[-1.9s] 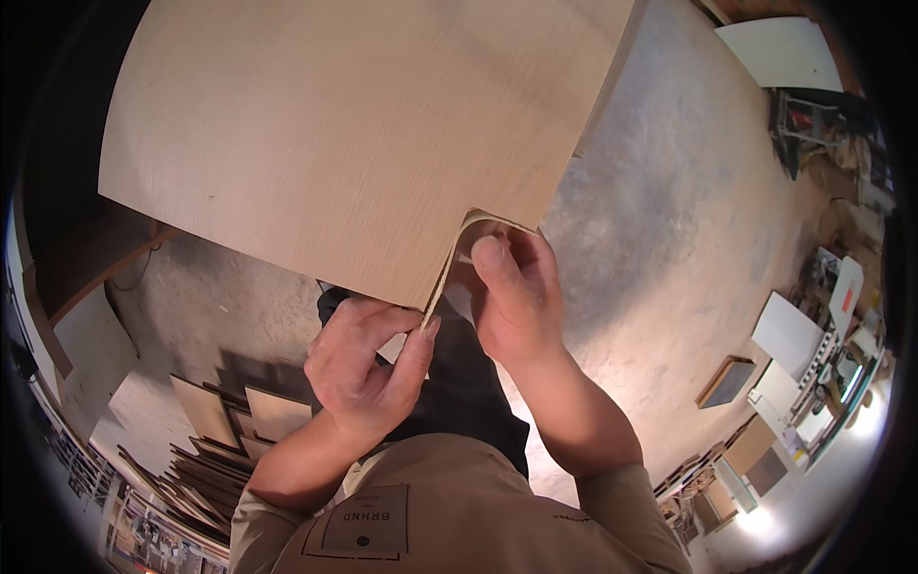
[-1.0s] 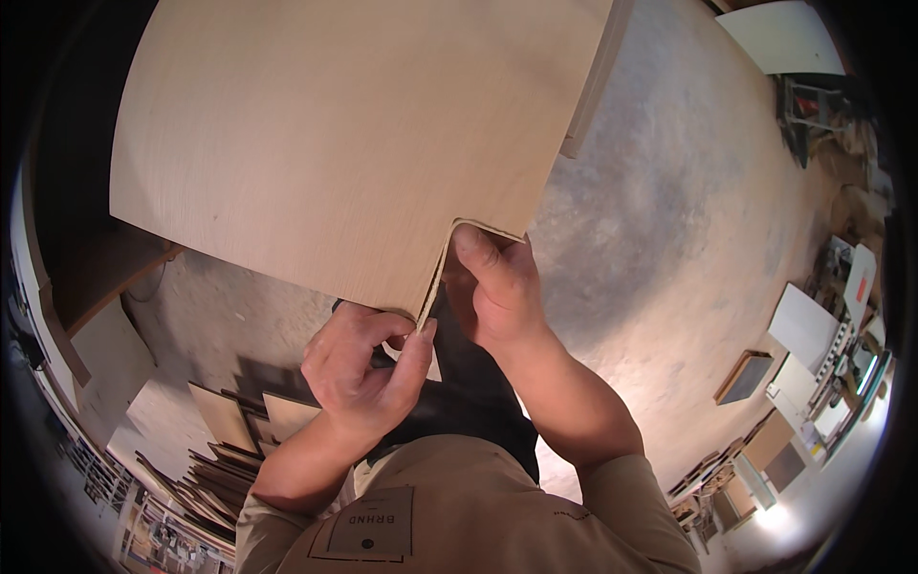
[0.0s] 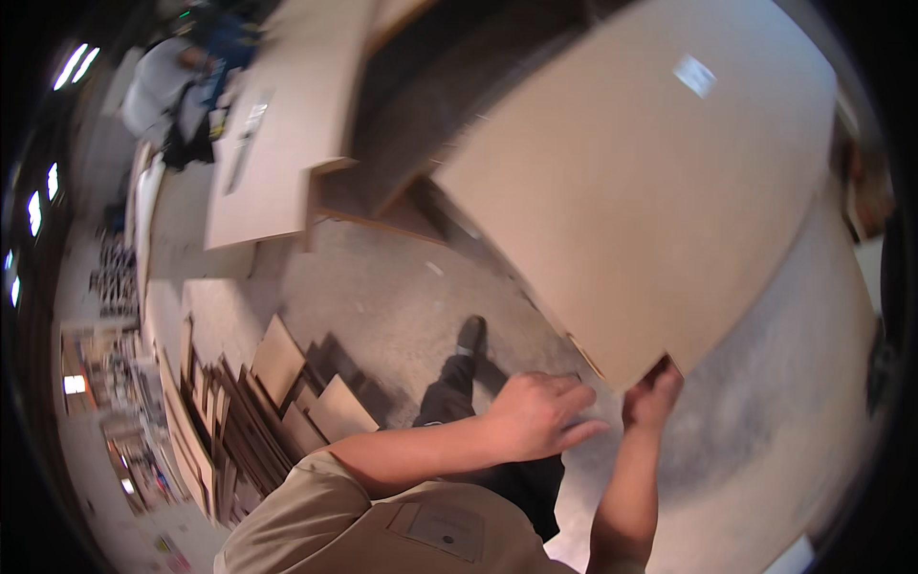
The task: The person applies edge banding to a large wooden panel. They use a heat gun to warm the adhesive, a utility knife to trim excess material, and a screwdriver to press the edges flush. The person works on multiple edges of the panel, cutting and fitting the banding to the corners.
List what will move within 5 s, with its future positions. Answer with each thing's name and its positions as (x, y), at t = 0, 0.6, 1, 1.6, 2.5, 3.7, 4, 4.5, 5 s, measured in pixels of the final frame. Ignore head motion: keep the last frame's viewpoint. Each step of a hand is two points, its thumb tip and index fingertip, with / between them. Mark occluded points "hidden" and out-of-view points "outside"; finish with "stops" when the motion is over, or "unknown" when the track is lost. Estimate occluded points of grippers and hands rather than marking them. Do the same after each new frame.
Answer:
screwdriver with black, teal and yellow handle: (218, 122) (222, 111) (210, 133) (598, 531) (702, 405) (720, 388) (687, 397) (648, 362) (709, 395)
left hand: (590, 418)/(577, 399) (232, 129)/(220, 132) (214, 149)/(218, 132) (527, 427)/(564, 385) (738, 332)/(750, 314) (737, 337)/(747, 314) (736, 332)/(746, 311) (706, 344)/(709, 330) (684, 358)/(702, 345)
right hand: (662, 362)/(657, 339) (536, 431)/(537, 428) (430, 398)/(440, 392) (581, 455)/(575, 444) (617, 391)/(637, 366) (658, 367)/(645, 363) (626, 373)/(629, 367) (609, 325)/(635, 316) (651, 345)/(661, 322)

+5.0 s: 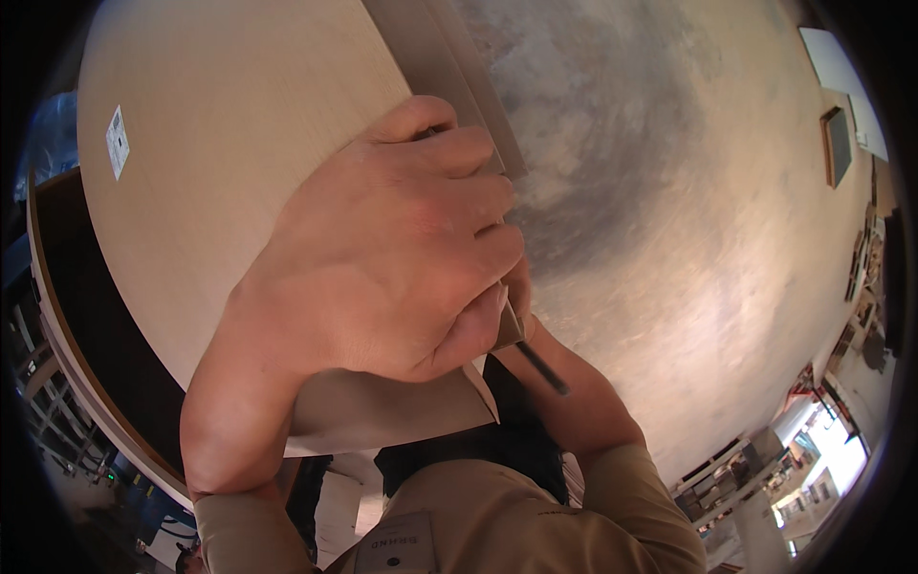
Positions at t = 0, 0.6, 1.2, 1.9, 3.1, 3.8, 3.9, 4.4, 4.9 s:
screwdriver with black, teal and yellow handle: (528, 353) (471, 400) (511, 410) (513, 414) (522, 361) (490, 345) (467, 352) (481, 332) (503, 313)
left hand: (467, 299)/(455, 270) (462, 371)/(468, 291) (481, 358)/(464, 317) (481, 361)/(459, 330) (501, 259)/(481, 258) (467, 248)/(441, 237) (454, 245)/(432, 233) (454, 232)/(427, 226) (467, 207)/(436, 203)
right hand: (447, 300)/(425, 259) (416, 330)/(424, 295) (415, 333)/(423, 298) (430, 344)/(429, 299) (448, 317)/(447, 263) (433, 324)/(431, 262) (435, 327)/(430, 265) (426, 332)/(406, 257) (473, 319)/(468, 308)

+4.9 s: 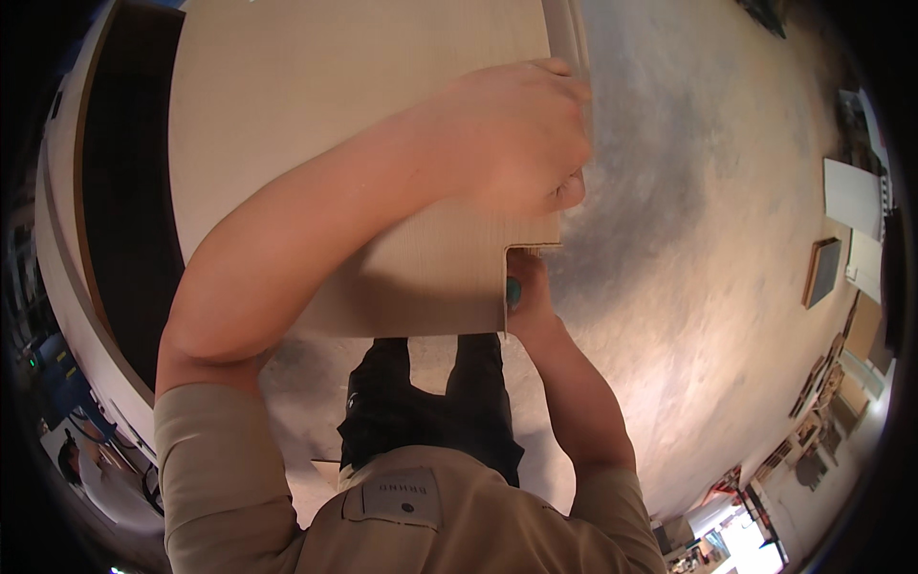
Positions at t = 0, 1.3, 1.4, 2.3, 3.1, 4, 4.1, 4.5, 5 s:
screwdriver with black, teal and yellow handle: (512, 291) (575, 211) (580, 205) (91, 445) outside (394, 518) (393, 503) (373, 462) (368, 455)
blue heat gun: (60, 376) (60, 376) (60, 376) (60, 376) (148, 504) (692, 350) (687, 335) (658, 301) (652, 294)
left hand: (548, 171)/(525, 161) (409, 448)/(406, 446) (415, 451)/(410, 447) (101, 442)/(95, 437) (192, 571)/(197, 564) (447, 543)/(432, 522) (442, 526)/(429, 515) (436, 496)/(417, 481) (424, 488)/(407, 481)
right hand: (482, 290)/(484, 277) (529, 199)/(525, 205) (546, 187)/(541, 195) (197, 511)/(182, 482) (196, 546)/(182, 513) (639, 348)/(655, 335) (632, 339)/(648, 327) (618, 326)/(634, 311) (613, 317)/(632, 305)

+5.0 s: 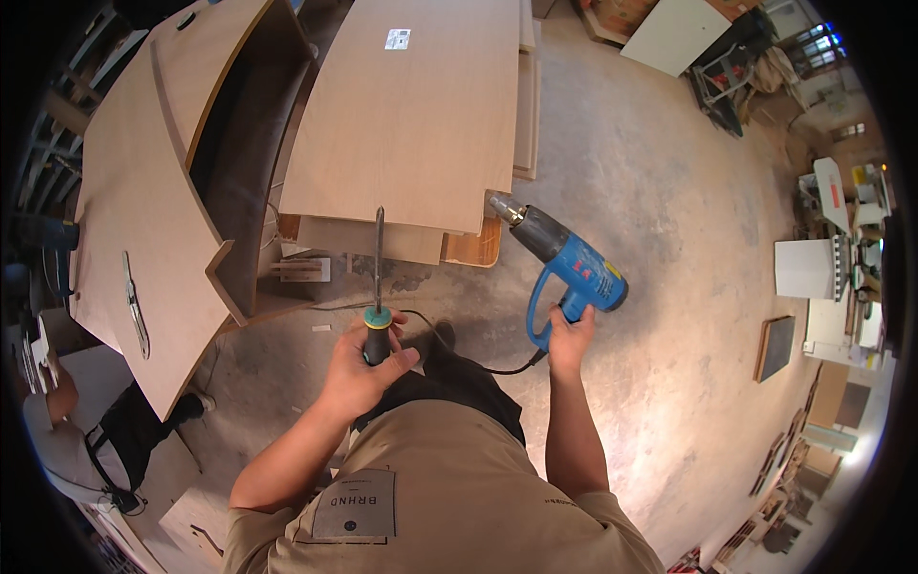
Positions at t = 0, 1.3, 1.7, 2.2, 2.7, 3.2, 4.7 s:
screwdriver with black, teal and yellow handle: (377, 317) (382, 344) (383, 351) (386, 354) (390, 358) (376, 367) (208, 494)
blue heat gun: (577, 263) (577, 273) (579, 271) (579, 260) (584, 267) (614, 274) (89, 211)
left hand: (413, 357)/(398, 356) (414, 382)/(396, 378) (414, 388)/(398, 384) (414, 391)/(399, 387) (416, 395)/(401, 391) (405, 405)/(390, 397) (212, 482)/(219, 479)
right hand: (554, 304)/(568, 299) (561, 317)/(573, 306) (566, 315)/(577, 303) (569, 307)/(581, 297) (572, 311)/(582, 301) (587, 316)/(589, 308) (89, 251)/(102, 250)

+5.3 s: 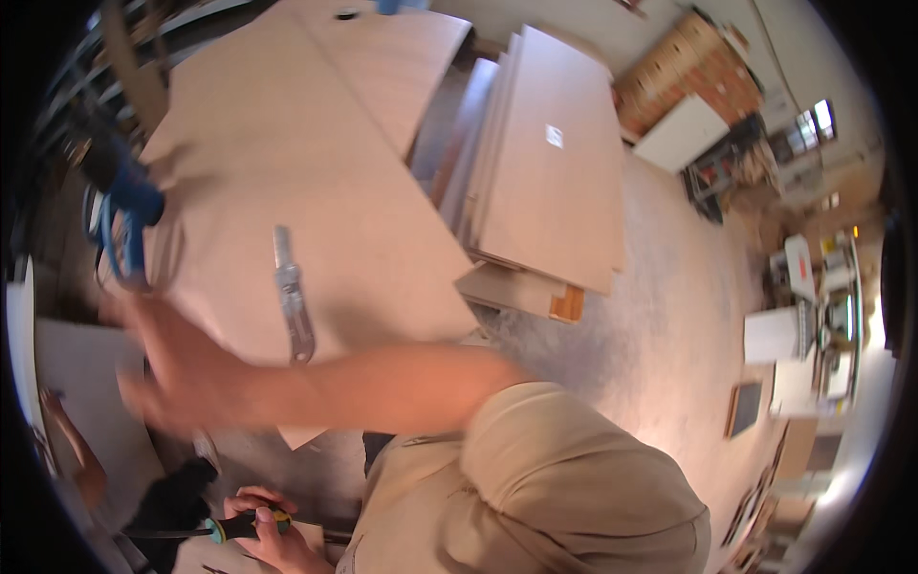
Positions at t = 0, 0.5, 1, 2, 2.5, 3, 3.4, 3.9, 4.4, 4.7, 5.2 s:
screwdriver with black, teal and yellow handle: (215, 531) (630, 330) (566, 309) (590, 326) (597, 337) (589, 351) (593, 329) (590, 352) (588, 354) (591, 355) (596, 359)
left hand: (261, 506)/(258, 501) (564, 344)/(555, 284) (613, 241)/(600, 231) (622, 245)/(611, 242) (630, 234)/(621, 233) stops
right hand: (144, 382)/(132, 316) (603, 329)/(599, 320) (552, 303)/(554, 295) (557, 301)/(560, 294) (562, 303)/(562, 298) (559, 309)/(554, 309) (559, 310)/(555, 305) (558, 321)/(554, 319) (559, 320)/(561, 319) (555, 321)/(559, 322) (564, 320)/(569, 329)

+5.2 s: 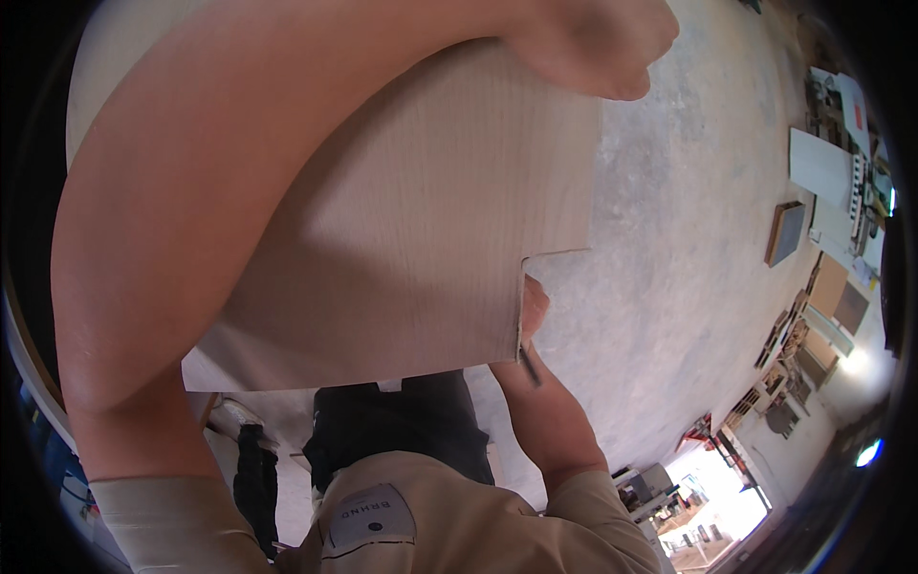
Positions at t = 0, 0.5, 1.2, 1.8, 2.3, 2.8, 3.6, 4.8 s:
screwdriver with black, teal and yellow handle: (528, 364) (571, 286) (572, 266) (533, 282) (526, 311) (400, 294) (382, 272) (366, 363)
left hand: (602, 56)/(553, 37) (604, 50)/(570, 43) (588, 49)/(562, 40) (581, 67)/(550, 56) (588, 59)/(557, 47) (573, 55)/(527, 22) (520, 92)/(477, 64) (564, 175)/(525, 155)
right hand: (463, 274)/(477, 287) (539, 274)/(514, 293) (526, 273)/(528, 218) (486, 255)/(497, 232) (444, 233)/(457, 205) (396, 234)/(412, 216) (381, 259)/(381, 238) (383, 290)/(394, 266)

